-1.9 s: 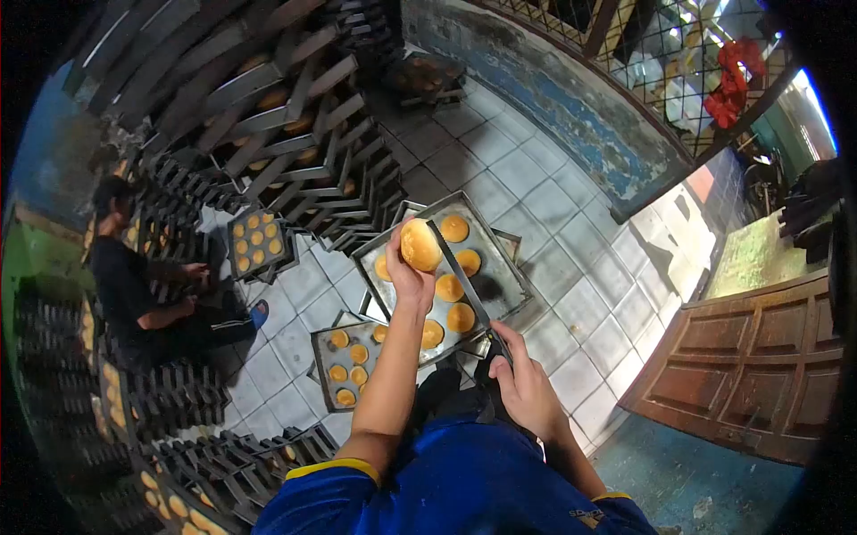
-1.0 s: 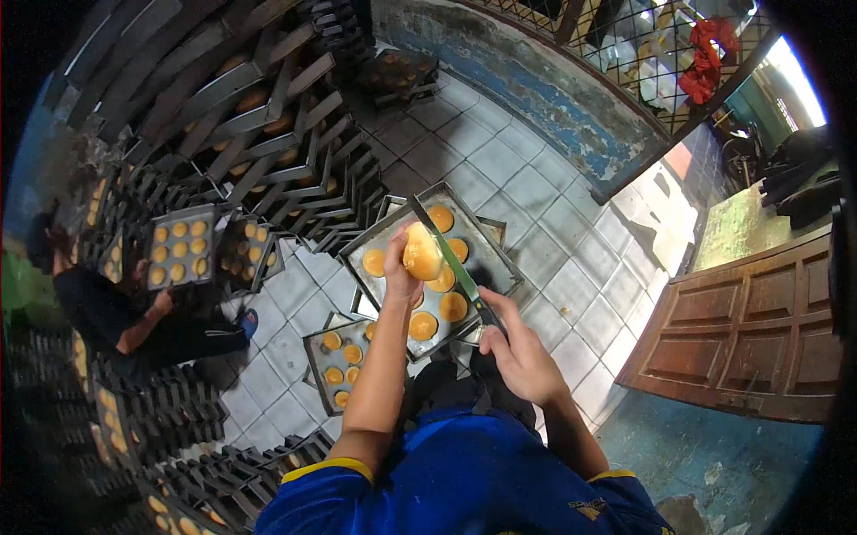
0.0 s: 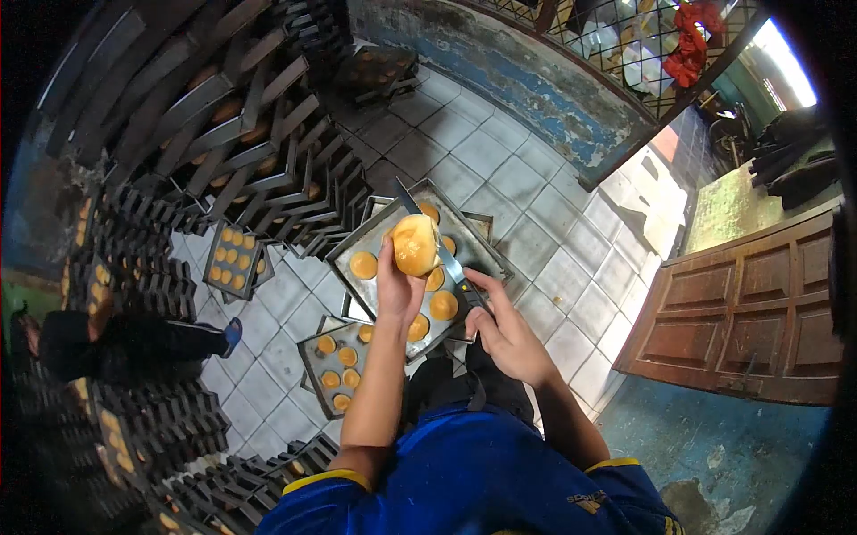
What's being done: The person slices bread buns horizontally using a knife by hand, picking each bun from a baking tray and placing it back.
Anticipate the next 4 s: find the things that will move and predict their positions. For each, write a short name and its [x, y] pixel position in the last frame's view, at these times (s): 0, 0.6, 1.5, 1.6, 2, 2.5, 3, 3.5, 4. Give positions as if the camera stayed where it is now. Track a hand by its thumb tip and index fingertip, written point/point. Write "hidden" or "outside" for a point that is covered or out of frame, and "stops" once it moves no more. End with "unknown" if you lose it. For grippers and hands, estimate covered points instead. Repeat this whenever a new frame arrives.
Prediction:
long knife with black handle: [449, 259] [437, 286] [430, 287] [429, 282] [425, 281] [463, 300] [557, 275] [562, 241] [544, 216]
round golden bun: [415, 245] [401, 258] [407, 250] [413, 247] [408, 242] [403, 242] [476, 278] stops
left hand: [380, 237]/[411, 223] [381, 239]/[401, 231] [387, 232]/[409, 218] [391, 232]/[411, 219] [384, 232]/[401, 226] [384, 237]/[395, 231] [478, 265]/[466, 269] [478, 267]/[464, 268] [435, 272]/[433, 274]
right hand: [479, 313]/[470, 278] [481, 338]/[466, 302] [471, 331]/[455, 298] [461, 322]/[449, 292] [460, 323]/[446, 294] [506, 341]/[493, 313] [584, 311]/[577, 295] [587, 265]/[579, 251] [582, 243]/[570, 231]

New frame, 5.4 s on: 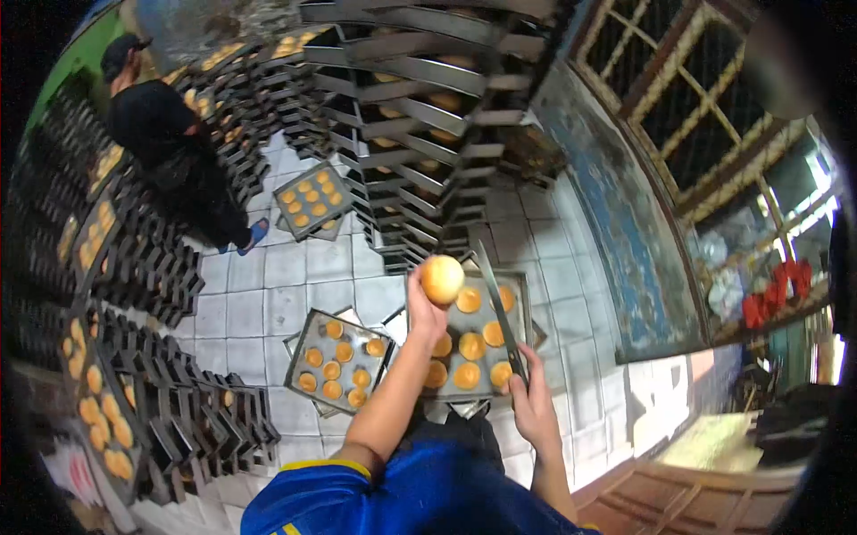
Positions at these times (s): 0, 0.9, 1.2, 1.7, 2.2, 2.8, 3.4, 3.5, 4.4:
long knife with black handle: [501, 314] [542, 344] [548, 338] [544, 347] [544, 339] [532, 349] [518, 341] [516, 338] [538, 376]
round golden bun: [442, 278] [503, 294] [509, 307] [502, 315] [516, 317] [507, 323] [518, 321] [513, 315] [444, 319]
left hand: [416, 269]/[433, 260] [491, 268]/[511, 266] [507, 278]/[520, 283] [515, 289]/[523, 295] [502, 299]/[525, 300] [499, 290]/[520, 302] [515, 291]/[532, 299] [508, 286]/[524, 292] [448, 303]/[434, 306]
right hand: [519, 378]/[525, 350] [543, 418]/[552, 383] [551, 401]/[559, 369] [557, 405]/[558, 377] [545, 389]/[549, 361] [544, 401]/[544, 370] [527, 380]/[525, 354] [526, 382]/[525, 355] [554, 413]/[550, 396]

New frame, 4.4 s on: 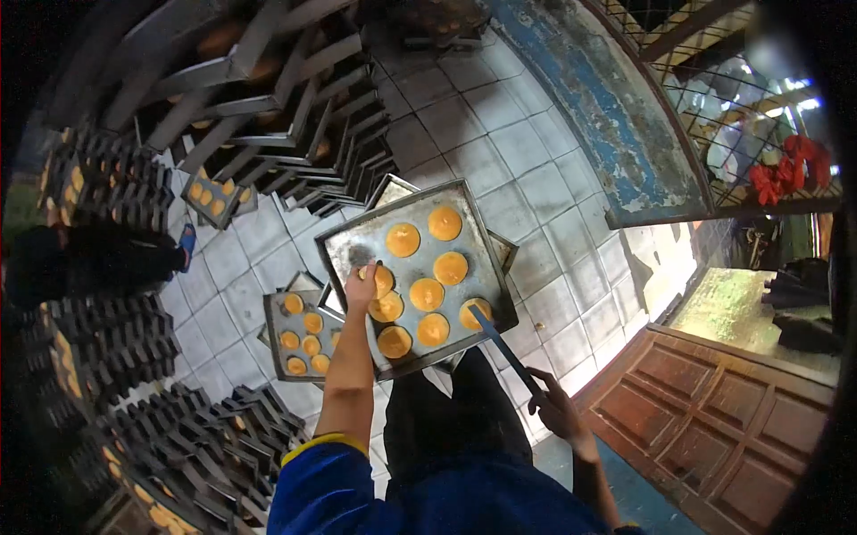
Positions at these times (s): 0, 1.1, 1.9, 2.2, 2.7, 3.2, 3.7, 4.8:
long knife with black handle: [506, 352] [505, 342] [482, 452] [480, 448] [464, 442] [450, 433] [439, 431] [431, 387]
round golden bun: [403, 239] [411, 261] [428, 362] [435, 389] [429, 394] [394, 355] [409, 377] [415, 321]
left hand: [374, 262]/[362, 267] [376, 253]/[400, 235] [394, 345]/[424, 325] [428, 373]/[449, 359] [429, 390]/[454, 359] [346, 337]/[385, 320] [344, 333]/[431, 348] [394, 318]/[418, 301]
right hand: [535, 400]/[527, 375] [529, 416]/[531, 376] [502, 509]/[509, 475] [504, 499]/[507, 463] [492, 489]/[490, 451] [488, 492]/[486, 453] [474, 486]/[467, 444] [462, 438]/[457, 403]

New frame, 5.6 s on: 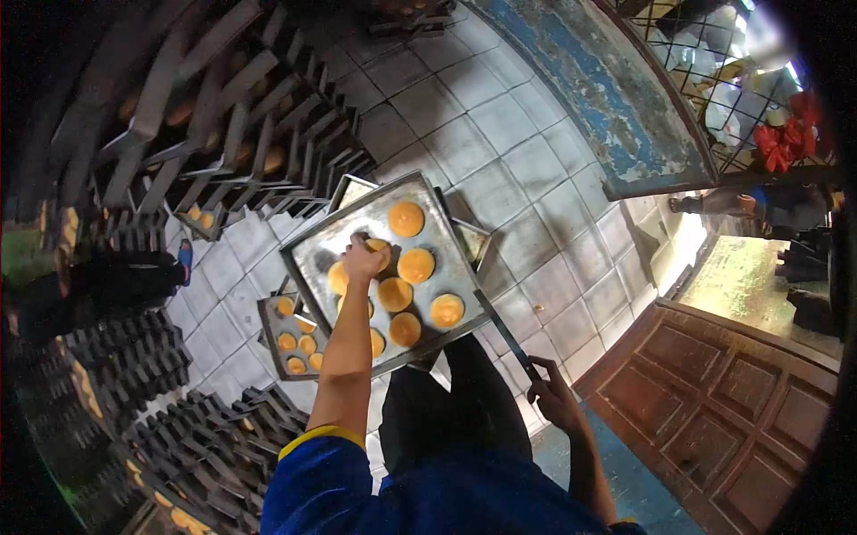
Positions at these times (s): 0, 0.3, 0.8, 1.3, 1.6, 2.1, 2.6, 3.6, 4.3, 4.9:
long knife with black handle: [509, 338] [519, 313] [528, 323] [352, 446] [322, 488] [330, 486] [328, 474] [318, 471] [328, 445] [358, 415]
round golden bun: [406, 218] [407, 219] [417, 232] [294, 337] [273, 381] [288, 414] [310, 433] [295, 414] [313, 399] [332, 353]
left hand: [386, 250]/[360, 238] [407, 213]/[384, 208] [413, 240]/[400, 224] [257, 333]/[270, 298] [232, 371]/[247, 339] [250, 399]/[284, 379] [283, 425]/[322, 396] [234, 383]/[293, 376] [275, 392]/[301, 357] [295, 339]/[321, 326]
right hand: [537, 384]/[531, 360] [549, 358]/[544, 333] [547, 379]/[550, 350] [414, 507]/[408, 476] outside/[377, 513] outside/[381, 505] [375, 519]/[364, 485] [371, 518]/[357, 482] [370, 493]/[360, 458] [404, 465]/[396, 435]

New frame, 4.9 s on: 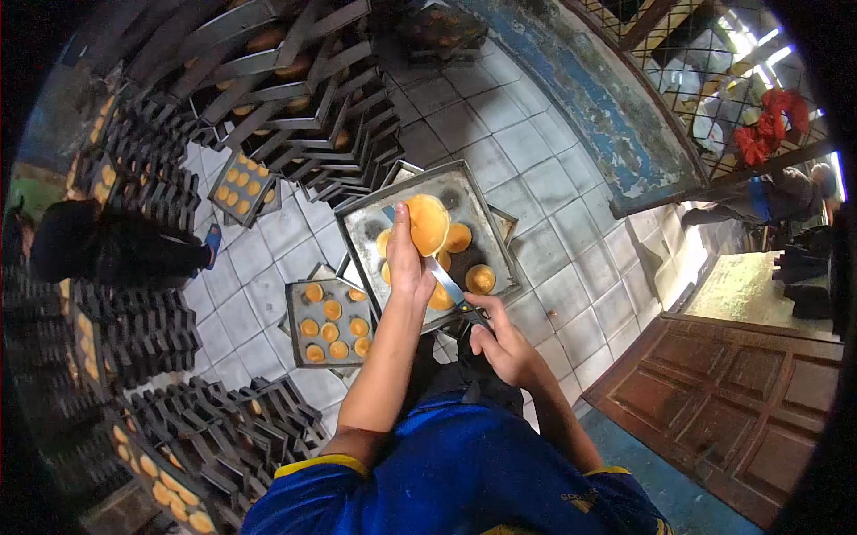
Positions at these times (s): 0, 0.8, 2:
long knife with black handle: [442, 277] [567, 271] [467, 229]
round golden bun: [479, 278] [479, 278] [431, 328]
round golden bun: [384, 243] [384, 243] [341, 288]
round golden bun: hidden [423, 217] [369, 265]
round golden bun: [426, 225] [455, 193] [391, 237]
metal baking tray: [426, 249] [426, 249] [384, 296]
left hand: [400, 206]/[419, 204] [447, 175]/[439, 190] [404, 364]/[404, 359]
right hand: [478, 329]/[470, 302] [591, 297]/[586, 285] [508, 255]/[499, 240]

